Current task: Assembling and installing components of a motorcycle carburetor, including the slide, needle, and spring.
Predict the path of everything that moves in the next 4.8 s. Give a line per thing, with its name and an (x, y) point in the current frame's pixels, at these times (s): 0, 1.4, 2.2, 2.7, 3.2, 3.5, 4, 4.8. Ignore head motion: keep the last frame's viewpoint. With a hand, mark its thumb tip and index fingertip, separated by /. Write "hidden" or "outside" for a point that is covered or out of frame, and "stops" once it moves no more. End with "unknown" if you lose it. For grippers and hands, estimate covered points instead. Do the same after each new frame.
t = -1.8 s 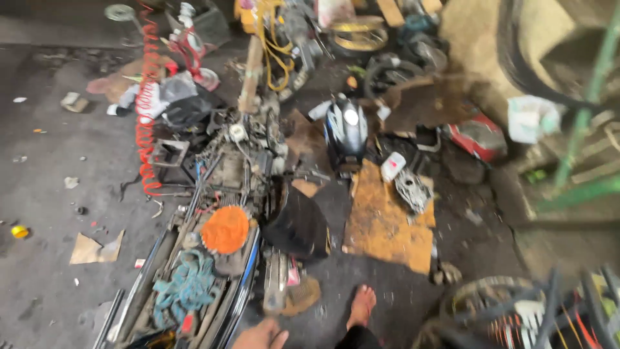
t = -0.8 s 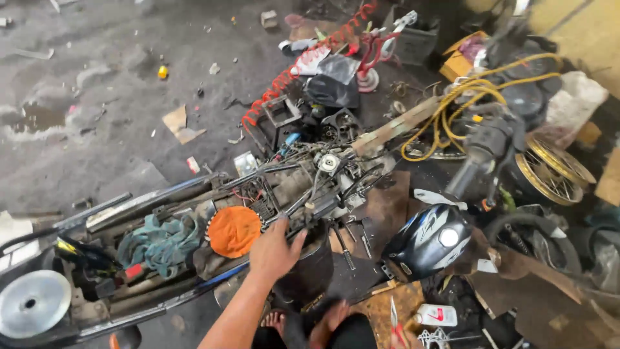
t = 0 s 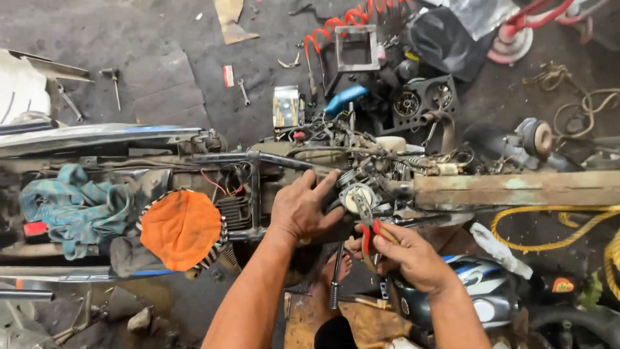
red-handled pliers: (369, 223) (372, 218) (365, 220) (371, 218) (350, 222) (372, 219) (350, 223) (350, 222)
right hand: (374, 240)/(358, 229) (368, 225)/(370, 242) (367, 231)/(357, 241) (368, 225)/(372, 239) (352, 222)/(332, 226) (372, 223)/(374, 243) (351, 221)/(333, 229) (350, 221)/(334, 229)

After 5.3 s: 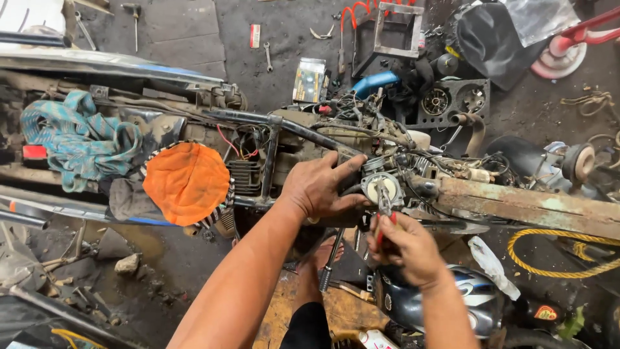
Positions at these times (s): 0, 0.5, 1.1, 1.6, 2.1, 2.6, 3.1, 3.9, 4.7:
red-handled pliers: (385, 213) (393, 208) (371, 211) (377, 214) (398, 209) (367, 211) (393, 210) (382, 216) (379, 216)
right hand: (383, 215)/(374, 226) (392, 221)/(384, 225) (369, 214)/(354, 217) (376, 216)/(367, 224) (390, 217)/(397, 230) (366, 213)/(351, 217) (394, 220)/(382, 225) (378, 222)/(366, 229) (377, 221)/(359, 229)

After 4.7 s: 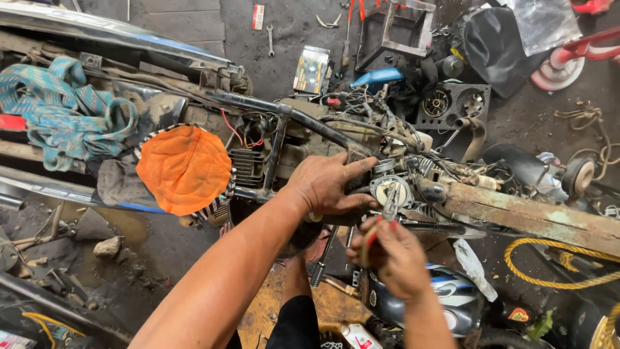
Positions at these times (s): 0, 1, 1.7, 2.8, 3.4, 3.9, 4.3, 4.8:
red-handled pliers: (386, 218) (386, 218) outside (407, 211) (403, 205) (401, 210) (407, 208) (403, 214)
carburetor with round white insert: (390, 191) (396, 195) (368, 238) (384, 192) (386, 191) (397, 190) (404, 190) (406, 191)
left hand: (372, 202)/(377, 158) (372, 202)/(380, 158) (179, 254)/(276, 268) (382, 209)/(378, 154) (381, 210)/(380, 158) (381, 209)/(378, 156) (377, 205)/(377, 159) (375, 207)/(377, 159)
right hand: (383, 223)/(364, 230) (384, 219)/(364, 211) outside/(290, 335) (400, 204)/(401, 197) (386, 193)/(402, 185) (389, 193)/(397, 191) (388, 190)/(406, 194) (389, 192)/(398, 196)

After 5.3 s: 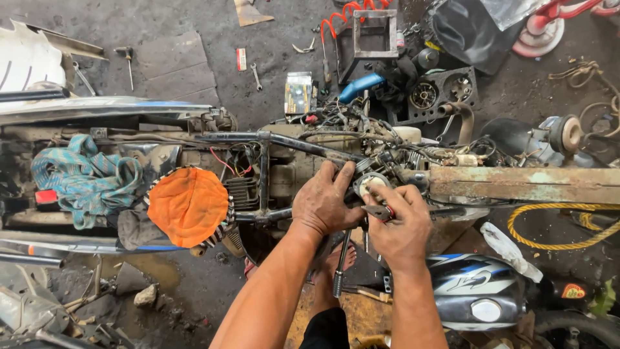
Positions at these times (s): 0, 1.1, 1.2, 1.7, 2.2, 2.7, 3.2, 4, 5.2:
red-handled pliers: (381, 212) (378, 209) (378, 215) (377, 206) (426, 244) (383, 211) (374, 217) (387, 212) (366, 218)
left hand: (362, 210)/(352, 163) (361, 206)/(351, 164) (361, 207)/(351, 165) (361, 201)/(351, 163) (376, 211)/(351, 167) (366, 209)/(354, 164) (363, 211)/(354, 164) (376, 211)/(352, 165) (361, 211)/(353, 166)
right hand: (365, 194)/(371, 192) (363, 192)/(372, 191) (367, 193)/(370, 192) (364, 187)/(368, 191) (424, 252)/(409, 235) (380, 226)/(370, 231) (369, 223)/(358, 220) (383, 224)/(385, 236) (359, 220)/(346, 219)

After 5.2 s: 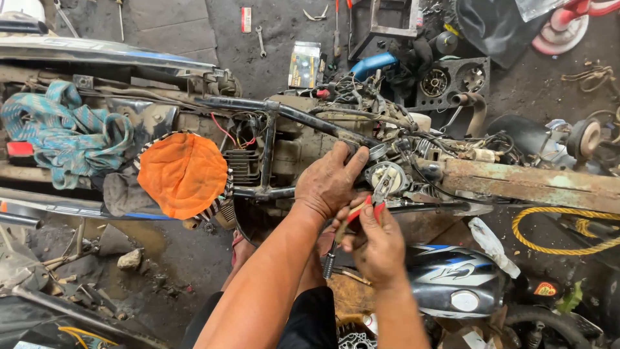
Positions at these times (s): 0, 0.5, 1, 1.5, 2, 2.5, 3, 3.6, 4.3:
red-handled pliers: (374, 203) (393, 199) (412, 205) (378, 190) (417, 201) (399, 194) (399, 193) (379, 199) (399, 200)
left hand: (367, 194)/(366, 147) (377, 194)/(365, 150) (382, 197)/(365, 150) (381, 192)/(367, 147) (385, 195)/(366, 149) (383, 197)/(367, 148) (384, 195)/(368, 147) (370, 198)/(367, 148) (381, 197)/(368, 150)
right hand: (367, 204)/(353, 202) (388, 213)/(379, 213) (396, 221)/(397, 207) (385, 187)/(383, 177) (409, 220)/(396, 211) (402, 210)/(392, 218) (404, 209)/(394, 217) (372, 201)/(360, 199) (399, 213)/(389, 222)

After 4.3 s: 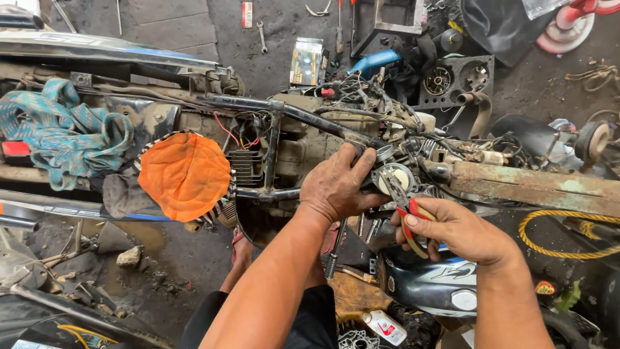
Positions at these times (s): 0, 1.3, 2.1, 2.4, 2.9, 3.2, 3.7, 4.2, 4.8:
red-handled pliers: (405, 206) (408, 205) (407, 203) (407, 202) (393, 208) (387, 206) (392, 205) (387, 205) (405, 203)
right hand: (405, 219)/(394, 228) (408, 221)/(395, 224) (406, 219)/(397, 229) (407, 220)/(396, 227) (390, 214)/(379, 216) (381, 213)/(369, 214) (385, 218)/(374, 218) (377, 211)/(365, 210) (402, 225)/(388, 215)

